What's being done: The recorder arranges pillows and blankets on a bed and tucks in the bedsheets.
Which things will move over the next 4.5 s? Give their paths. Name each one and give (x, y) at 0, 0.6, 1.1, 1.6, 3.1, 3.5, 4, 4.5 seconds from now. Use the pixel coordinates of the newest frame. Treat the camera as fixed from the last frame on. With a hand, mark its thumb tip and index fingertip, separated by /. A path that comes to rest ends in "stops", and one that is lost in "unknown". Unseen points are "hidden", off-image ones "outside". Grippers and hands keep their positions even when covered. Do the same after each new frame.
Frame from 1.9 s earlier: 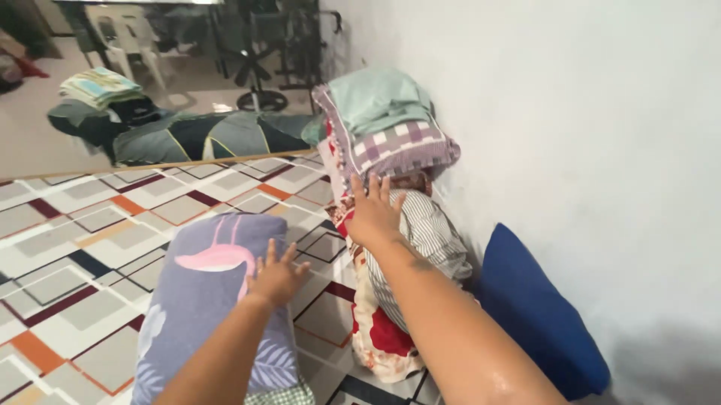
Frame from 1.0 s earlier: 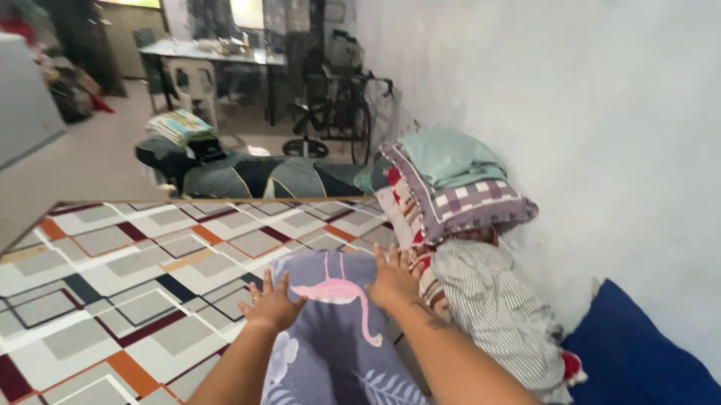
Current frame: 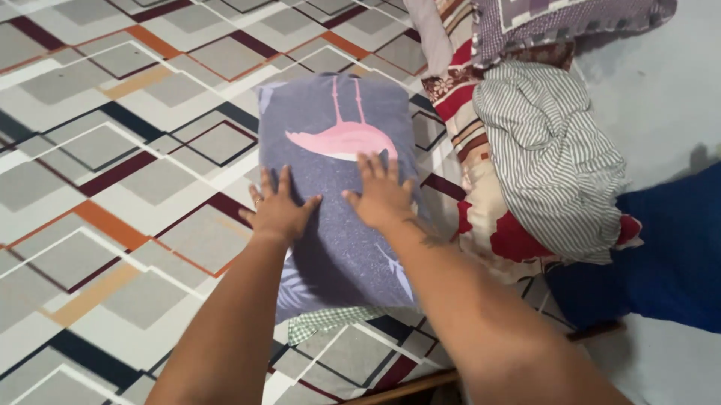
purple flamingo pillow: (338, 194) (348, 198) (478, 129) (612, 130) (578, 157) stops
left hand: (322, 200)/(284, 166) (314, 192)/(285, 197) (432, 109)/(398, 103) (561, 110)/(522, 98) (591, 178)/(581, 136) (505, 137)/(497, 90) (363, 186)/(332, 143) (347, 239)/(300, 207)
right hand: (348, 194)/(367, 151) (382, 193)/(409, 177) (535, 122)/(555, 119) (684, 115)/(707, 107) (591, 154)/(611, 130) (535, 117)/(559, 78) (392, 175)/(404, 139) (365, 229)/(393, 194)

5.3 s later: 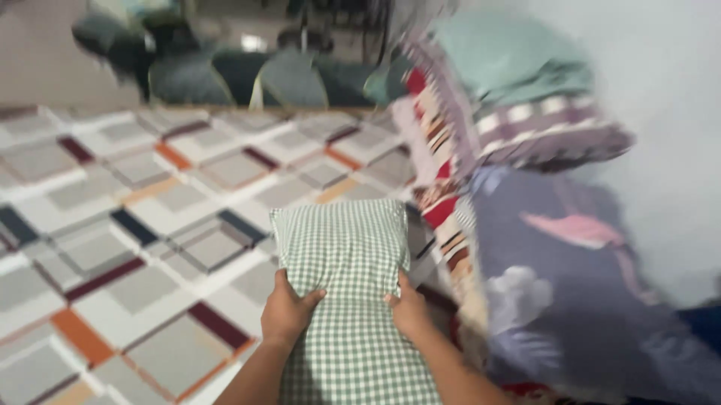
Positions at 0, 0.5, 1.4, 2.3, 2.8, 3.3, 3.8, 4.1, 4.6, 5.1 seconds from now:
green gingham pillow: (347, 309) (497, 253) (672, 248) (660, 222) (660, 222) (660, 222) (660, 222) hidden hidden hidden
left hand: (323, 294)/(284, 272) (477, 212)/(414, 180) (629, 240)/(596, 200) (604, 234)/(591, 207) (638, 240)/(613, 208) (601, 207)/(574, 158) (249, 283)/(169, 208) outside unknown
right hand: (387, 294)/(400, 265) (541, 215)/(562, 180) (642, 226)/(668, 197) (598, 218)/(612, 199) (629, 221)/(641, 199) (630, 187)/(653, 144) (344, 241)/(354, 151) outside unknown

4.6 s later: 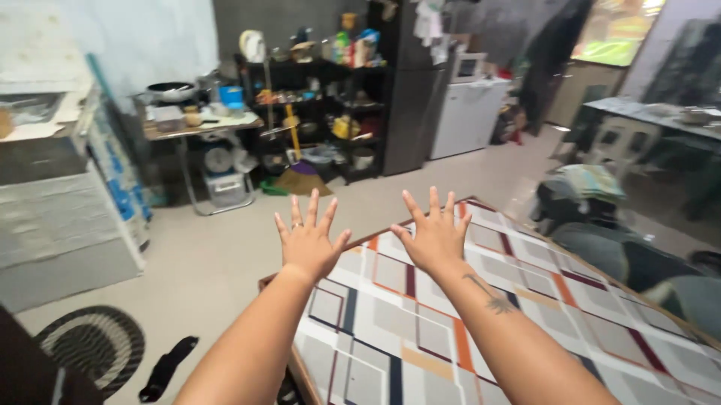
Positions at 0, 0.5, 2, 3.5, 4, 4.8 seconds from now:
left hand: (349, 232)/(335, 199) (258, 181)/(243, 155) (244, 108)/(244, 96) (437, 104)/(446, 95) (487, 112)/(498, 105) (579, 125)/(596, 119)
right hand: (392, 229)/(406, 193) (285, 177)/(291, 146) (262, 106)/(272, 91) (447, 108)/(461, 97) (493, 121)/(510, 113) (581, 130)/(601, 124)

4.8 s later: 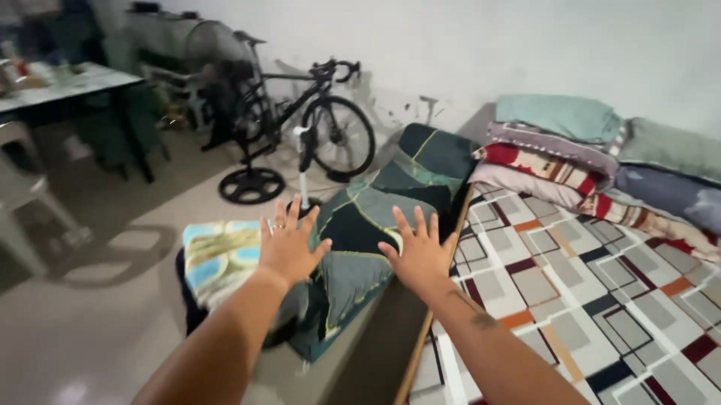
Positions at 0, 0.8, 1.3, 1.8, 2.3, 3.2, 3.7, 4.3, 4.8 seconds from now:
mint green pillow: (558, 116) (558, 116) (558, 116) (558, 116) (558, 116) (558, 116) (549, 125) (548, 131) (563, 135)
purple checkered frilled pillow: (552, 144) (552, 144) (552, 144) (552, 144) (552, 144) (552, 144) (526, 158) (508, 118) (504, 128)
left hand: (329, 247)/(316, 211) (429, 165)/(429, 143) (479, 144)/(481, 127) (499, 125)/(504, 111) (523, 114)/(527, 101) (553, 118)/(559, 109) (563, 118)/(563, 111) (561, 116)/(548, 121) (568, 112)/(555, 117)
right hand: (381, 249)/(397, 211) (453, 170)/(473, 152) (494, 152)/(513, 138) (516, 134)/(535, 125) (540, 122)/(558, 111) (544, 126)/(559, 124) (563, 141)/(581, 155) (565, 142)/(558, 157) (578, 145)/(575, 162)

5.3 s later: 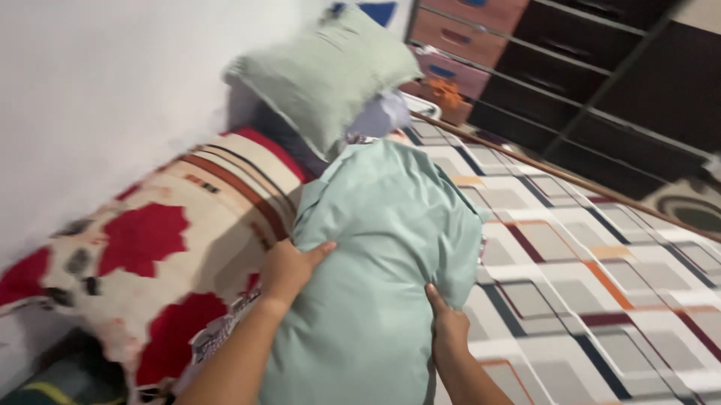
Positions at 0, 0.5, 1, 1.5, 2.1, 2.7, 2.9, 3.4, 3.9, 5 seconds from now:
mint green pillow: (366, 281) (435, 339) (461, 288) stops
purple checkered frilled pillow: (225, 326) (539, 322) (414, 270) stops
cream pillow with red flowers: (169, 253) (169, 253) (169, 253) (169, 253) (169, 253) (213, 253) (217, 259) (338, 273) (452, 310) (530, 281)
left hand: (335, 245)/(301, 257) (419, 325)/(393, 281) (435, 302)/(426, 252) (261, 224)/(237, 177) (170, 216)/(148, 188) (174, 217)/(147, 219) (171, 215)/(156, 221) (292, 225)/(277, 237) (457, 272)/(429, 264) (394, 221)/(382, 178)
right hand: (428, 288)/(430, 307) (481, 358)/(519, 345) (459, 312)/(490, 271) (317, 240)/(335, 196) (221, 236)/(253, 208) (246, 254)/(264, 273) (272, 270)/(278, 278) (413, 260)/(410, 266) (564, 351)/(556, 354) (439, 243)/(456, 200)

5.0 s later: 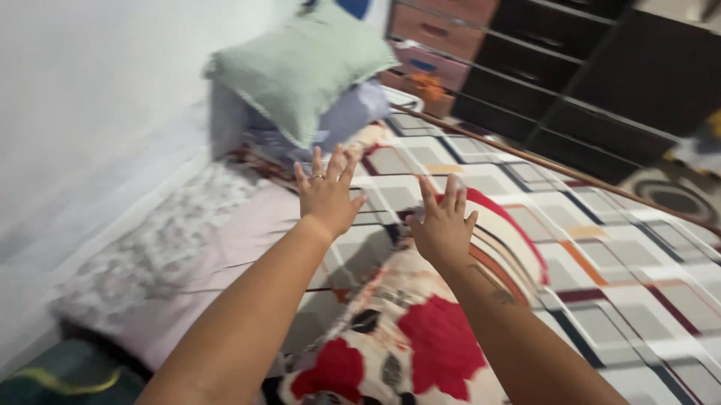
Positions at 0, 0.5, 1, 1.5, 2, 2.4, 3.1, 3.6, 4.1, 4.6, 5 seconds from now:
pale pink floral pillow: (186, 259) (186, 259) (186, 259) (199, 248) (210, 263) (237, 233) (459, 241) (437, 269) (454, 296) stops
left hand: (364, 199)/(351, 158) (175, 202)/(151, 178) (179, 246)/(159, 223) (187, 244)/(157, 222) (177, 248)/(165, 255) (203, 203)/(187, 208) (426, 182)/(394, 180) (413, 262)/(393, 234) (446, 285)/(430, 263) (511, 246)/(500, 240) (473, 270)/(463, 225)
right hand: (408, 219)/(423, 177) (275, 229)/(289, 196) (242, 259)/(265, 235) (253, 253)/(287, 247) (261, 274)/(265, 280) (322, 233)/(329, 239) (563, 234)/(560, 242) (473, 292)/(493, 257) (452, 282)/(472, 253) (520, 255)/(536, 232) (474, 271)/(500, 240)

